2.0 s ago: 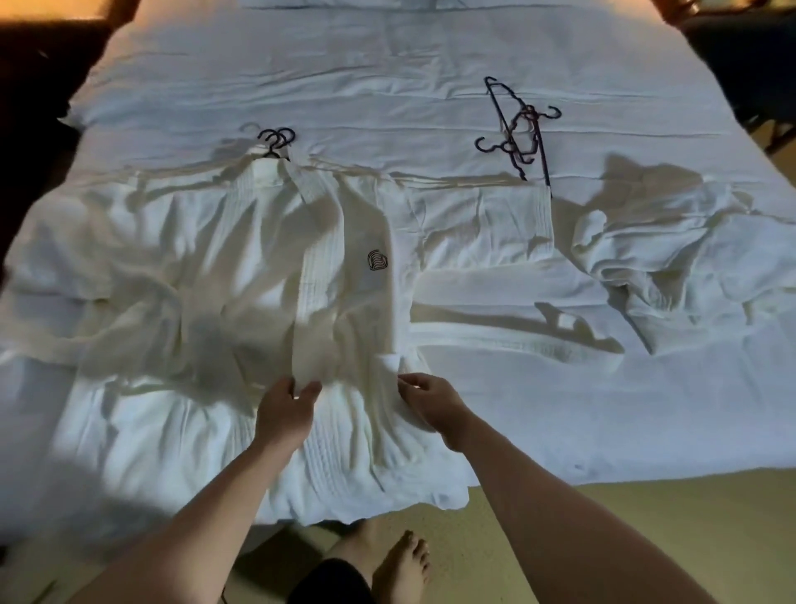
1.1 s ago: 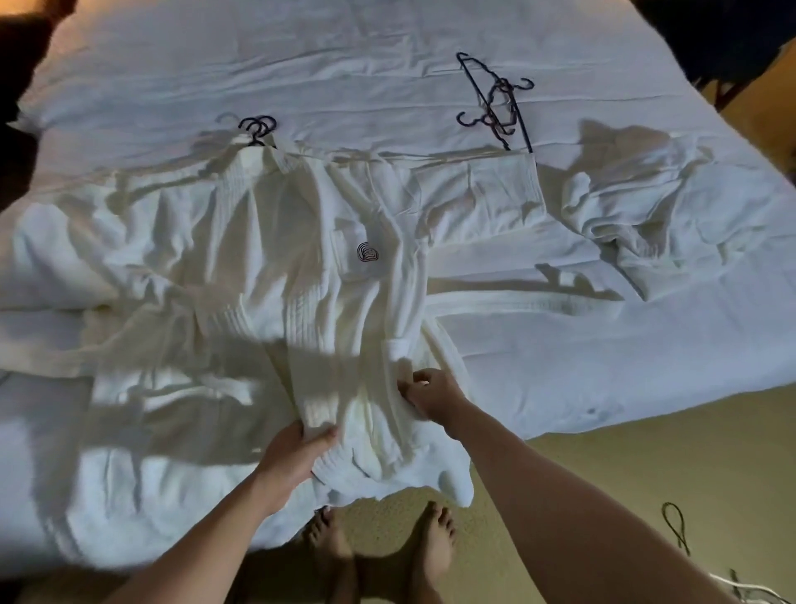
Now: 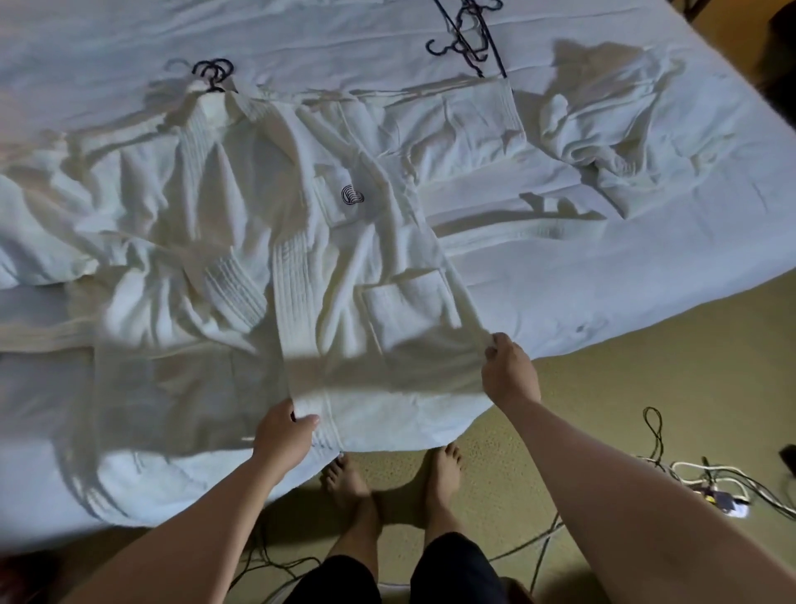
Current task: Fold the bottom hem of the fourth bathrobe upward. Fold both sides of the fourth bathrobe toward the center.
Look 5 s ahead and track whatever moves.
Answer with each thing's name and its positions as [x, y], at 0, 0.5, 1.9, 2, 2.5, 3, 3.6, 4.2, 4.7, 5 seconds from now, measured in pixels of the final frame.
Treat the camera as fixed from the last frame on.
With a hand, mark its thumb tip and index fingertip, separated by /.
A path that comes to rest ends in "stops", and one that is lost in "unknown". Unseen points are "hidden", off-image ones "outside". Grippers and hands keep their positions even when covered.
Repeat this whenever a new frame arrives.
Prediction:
white bathrobe with chest logo: [261, 280] [264, 288] [231, 304] [233, 303] [232, 287] [226, 269] [234, 264] [223, 262] [150, 249] [134, 245]
left hand: [313, 412]/[312, 410] [247, 446]/[249, 437] [110, 464]/[103, 472] [102, 466]/[96, 470] [76, 345]/[78, 327] [109, 288]/[120, 285] [73, 307]/[74, 320] [34, 307]/[27, 301] outside outside
right hand: [495, 358]/[489, 350] [378, 380]/[367, 348] [297, 395]/[302, 410] [298, 398]/[304, 409] [195, 296]/[226, 275] [227, 233]/[230, 244] [242, 246]/[252, 212] [107, 287]/[118, 259] outside outside/[19, 269]

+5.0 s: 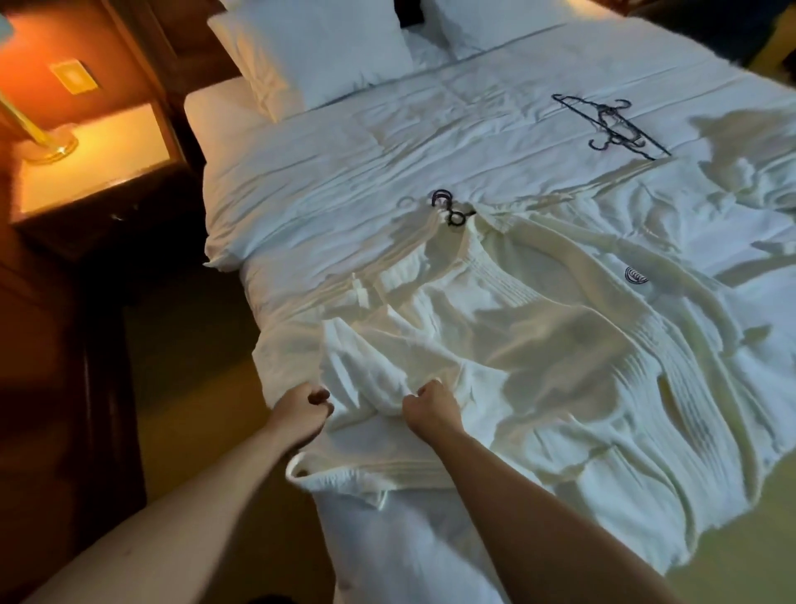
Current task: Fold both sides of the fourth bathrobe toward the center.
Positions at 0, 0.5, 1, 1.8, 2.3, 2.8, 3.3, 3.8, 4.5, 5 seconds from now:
white bathrobe with chest logo: [547, 355] [542, 339] [530, 335] [510, 337] [539, 349] [547, 349] [559, 363] [556, 360] [547, 358] [542, 332]
left hand: [329, 402]/[328, 398] [348, 338]/[339, 310] [317, 312]/[313, 301] [287, 337]/[286, 335] [401, 313]/[402, 296] [404, 280]/[401, 277] [457, 252]/[453, 251] [484, 224]/[462, 230] [445, 254]/[441, 238] [366, 322]/[361, 309]
right hand: [409, 402]/[418, 397] [395, 388]/[408, 394] [370, 365]/[377, 360] [315, 405]/[315, 408] [403, 383]/[404, 392] [387, 390]/[377, 404] [445, 306]/[466, 292] [458, 296]/[484, 287] [454, 308]/[468, 307] [425, 457]/[447, 462]

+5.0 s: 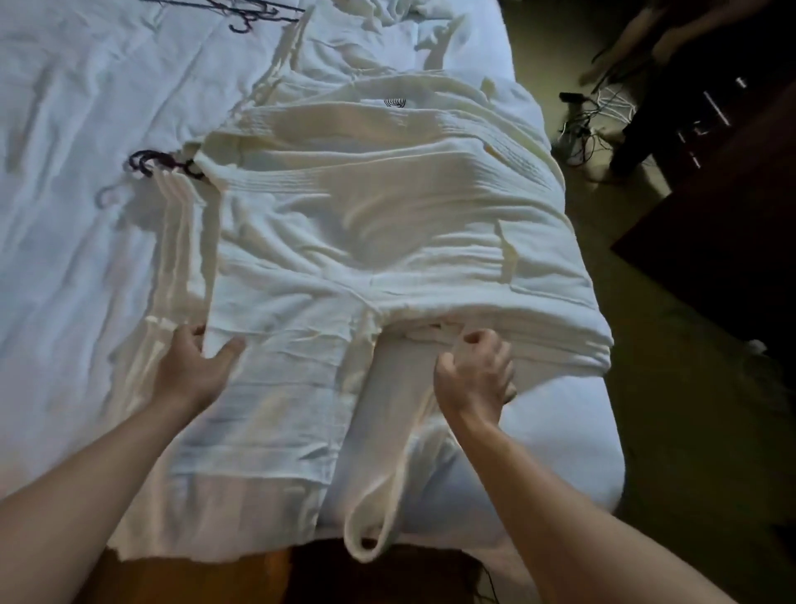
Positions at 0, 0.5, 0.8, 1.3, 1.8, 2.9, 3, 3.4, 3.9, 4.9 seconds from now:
white bathrobe belt: [417, 448] [417, 448] [417, 448] [438, 437] [484, 475] [499, 352] [488, 351] [445, 343] [491, 290] outside
left hand: [242, 338]/[213, 338] [176, 416]/[161, 445] [174, 436]/[161, 454] [305, 428]/[320, 401] [436, 436]/[431, 414] [474, 391]/[460, 376] [464, 392]/[450, 380] [426, 360]/[405, 383] [458, 306]/[453, 298] [483, 60]/[444, 37]
right hand: [450, 360]/[467, 341] [281, 446]/[294, 440] [294, 485]/[308, 467] [417, 456]/[444, 442] [511, 536]/[507, 563] [545, 338]/[536, 325] [543, 327]/[530, 310] [491, 327]/[464, 293] [519, 291]/[491, 284] [527, 97]/[491, 94]

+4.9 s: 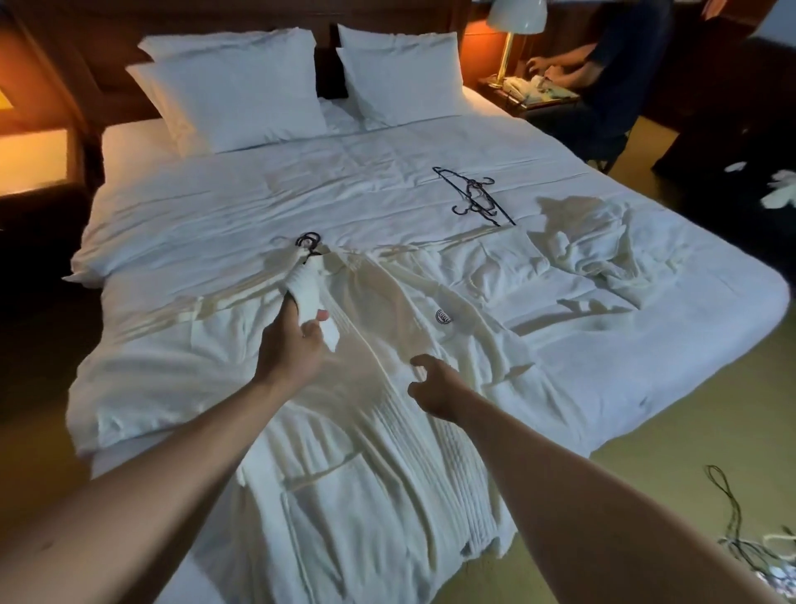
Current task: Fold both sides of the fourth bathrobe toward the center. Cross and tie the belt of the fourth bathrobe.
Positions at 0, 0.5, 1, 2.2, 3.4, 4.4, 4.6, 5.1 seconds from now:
white bathrobe with chest logo: [361, 392] [361, 392] [394, 360] [372, 375] [397, 332] [399, 338] [386, 369] [386, 369]
white bathrobe belt: [305, 305] [354, 354] hidden [534, 349] [534, 349] [534, 349] [534, 349] [524, 333]
left hand: [309, 326]/[312, 297] [408, 352]/[389, 357] [414, 299]/[389, 314] [348, 266]/[330, 262] [445, 247]/[434, 247] [467, 249]/[448, 258] [449, 284]/[443, 282] [387, 365]/[361, 347]
right hand: [415, 388]/[413, 363] [472, 350]/[464, 337] [460, 307]/[450, 291] [413, 249]/[424, 254] [502, 229]/[508, 226] [532, 263]/[532, 252] [535, 292]/[537, 305] [522, 302]/[527, 310]

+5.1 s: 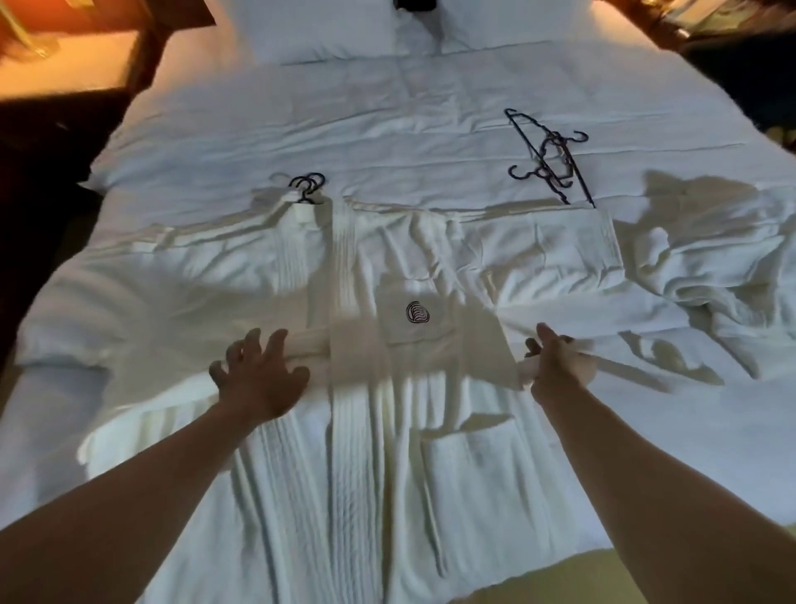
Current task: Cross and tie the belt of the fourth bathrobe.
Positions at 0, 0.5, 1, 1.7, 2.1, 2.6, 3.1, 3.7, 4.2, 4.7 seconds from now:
white bathrobe belt: [535, 369] [513, 325] [403, 18] [325, 186] [154, 82] [208, 134] [180, 141] [222, 194] [256, 235] [240, 258]
left hand: [302, 368]/[283, 333] [253, 395]/[251, 369] [65, 189]/[60, 195] outside outside/[49, 4] [152, 90]/[172, 103] [131, 98]/[157, 100] [147, 100]/[124, 117] [147, 205]/[151, 149] [164, 229]/[144, 269]
right hand: [534, 328]/[540, 340] [511, 209]/[518, 215] [351, 20]/[363, 85] outside [157, 76]/outside [225, 120]/[257, 97] [169, 138]/[199, 96] [216, 268]/[206, 214] [269, 207]/[254, 220] [225, 305]/[218, 307]

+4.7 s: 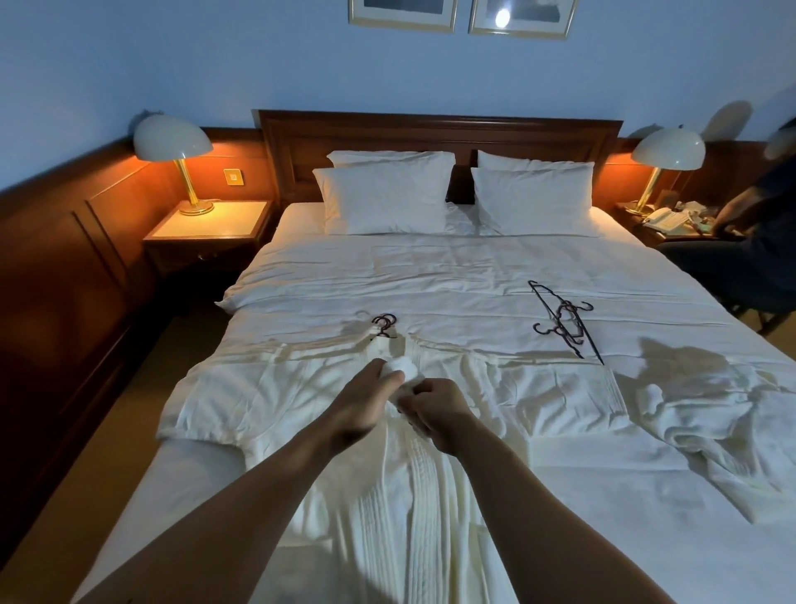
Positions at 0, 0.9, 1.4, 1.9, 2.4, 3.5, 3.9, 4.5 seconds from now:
white bathrobe belt: [400, 384] [380, 402] [365, 428] [383, 452] [396, 488] [399, 488] [396, 470] [395, 455]
left hand: [398, 372]/[390, 389] [365, 409]/[361, 420] [360, 391]/[373, 426] [331, 441]/[329, 448] [356, 464]/[335, 490] [354, 448]/[360, 436] [383, 442]/[389, 449] [377, 441]/[379, 449]
right hand: [404, 409]/[403, 410] [387, 415]/[379, 410] [379, 443]/[366, 417] [443, 458]/[429, 451] [431, 489]/[437, 483] [427, 440]/[423, 454] [405, 466]/[394, 457] [401, 412]/[387, 433]

